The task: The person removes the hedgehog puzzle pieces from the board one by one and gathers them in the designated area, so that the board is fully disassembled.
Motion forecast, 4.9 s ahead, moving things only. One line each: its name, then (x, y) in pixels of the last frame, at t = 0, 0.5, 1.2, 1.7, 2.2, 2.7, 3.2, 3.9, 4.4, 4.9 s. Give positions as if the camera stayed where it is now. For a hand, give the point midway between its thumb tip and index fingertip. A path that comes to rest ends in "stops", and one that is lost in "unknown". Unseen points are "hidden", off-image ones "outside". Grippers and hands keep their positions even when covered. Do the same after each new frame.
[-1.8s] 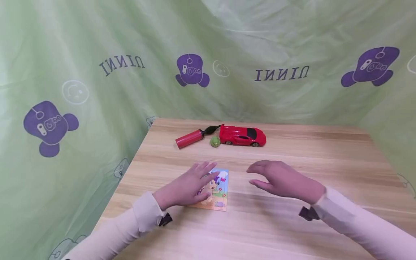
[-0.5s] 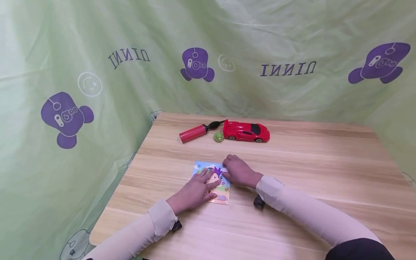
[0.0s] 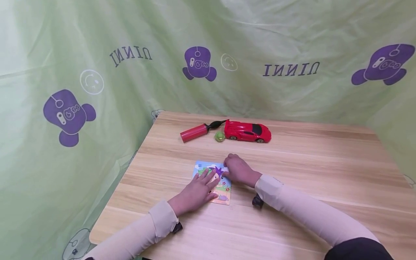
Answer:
puzzle corner piece with pink butterfly: (224, 170) (225, 169) (263, 169) (294, 171) (290, 169) stops
left hand: (219, 188) (218, 187) (218, 188) (219, 183) (218, 183) (218, 182) (217, 182) (215, 182) stops
right hand: (224, 171) (223, 170) (264, 164) (296, 169) (292, 163) (248, 159) (217, 167) (216, 165) (216, 164) (218, 159)

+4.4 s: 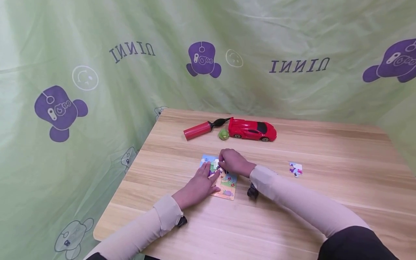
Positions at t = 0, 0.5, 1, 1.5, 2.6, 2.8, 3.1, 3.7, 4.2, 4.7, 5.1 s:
hedgehog puzzle board: (218, 177) (218, 177) (220, 177) (231, 171) stops
puzzle piece with purple spikes and sky: (216, 165) (221, 162) (270, 159) (276, 163) stops
blue puzzle corner piece with tree: (207, 160) (207, 160) (210, 161) (220, 156) (220, 156) (220, 156) (220, 156) (220, 154) (222, 153) (261, 154) (267, 159)
puzzle edge piece with snout and flower: (229, 178) (229, 178) (231, 179) (242, 173) stops
puzzle piece with hedgehog face: (220, 176) (220, 176) (221, 176) (232, 169) stops
orange puzzle corner piece with rock: (228, 192) (228, 192) (229, 193) (240, 186) stops
left hand: (220, 181) (218, 181) (220, 180) (229, 173) (233, 183) stops
right hand: (220, 163) (222, 158) (271, 157) (279, 160) (239, 159) (227, 156) (224, 157) (223, 157) (225, 149) (260, 150) (267, 155)

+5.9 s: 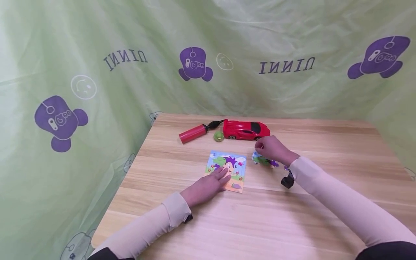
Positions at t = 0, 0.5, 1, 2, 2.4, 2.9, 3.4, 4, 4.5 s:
puzzle edge piece with snout and flower: (237, 172) (237, 172) (237, 172) (235, 170) (235, 169) (260, 167) (289, 180) (291, 176) (291, 176)
right hand: (257, 151) (238, 171) (236, 170) (235, 170) (238, 164) (263, 165) (291, 179) (290, 168) (234, 167)

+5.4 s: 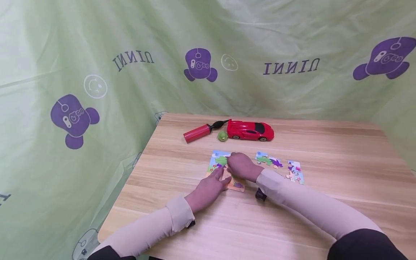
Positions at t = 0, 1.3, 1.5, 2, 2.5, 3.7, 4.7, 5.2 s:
puzzle piece with hedgehog face: (228, 170) (257, 167) (269, 176) stops
puzzle edge piece with spikes and flower: (214, 168) (214, 168) (214, 168) (214, 168) (214, 168) (231, 155) (257, 170) (257, 170)
right hand: (230, 168) (259, 160) (271, 169) (271, 164) (226, 167) (232, 151) (258, 167) (237, 178)

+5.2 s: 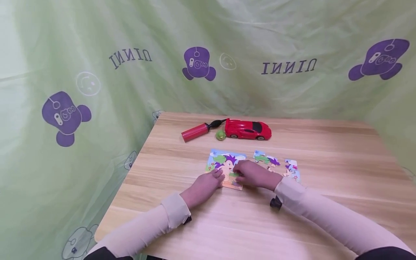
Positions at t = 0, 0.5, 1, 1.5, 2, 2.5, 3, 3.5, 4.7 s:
orange puzzle corner piece with rock: (236, 183) (236, 182) (235, 179) (258, 177) (292, 191) (291, 187) stops
orange puzzle piece with hedgehog feet: (226, 182) (226, 182) (226, 182) (226, 182) (226, 182) (226, 182) (226, 182) (224, 181) (238, 175)
right hand: (236, 177) (232, 181) (232, 178) (257, 172) (290, 187) (289, 181) (234, 179) (228, 181) (243, 172)

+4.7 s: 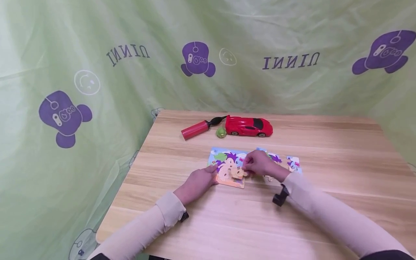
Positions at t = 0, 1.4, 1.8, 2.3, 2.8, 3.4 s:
orange puzzle piece with hedgehog feet: (239, 173) (252, 186) stops
right hand: (244, 170) (242, 177) (222, 173) (217, 176) (216, 172) unknown

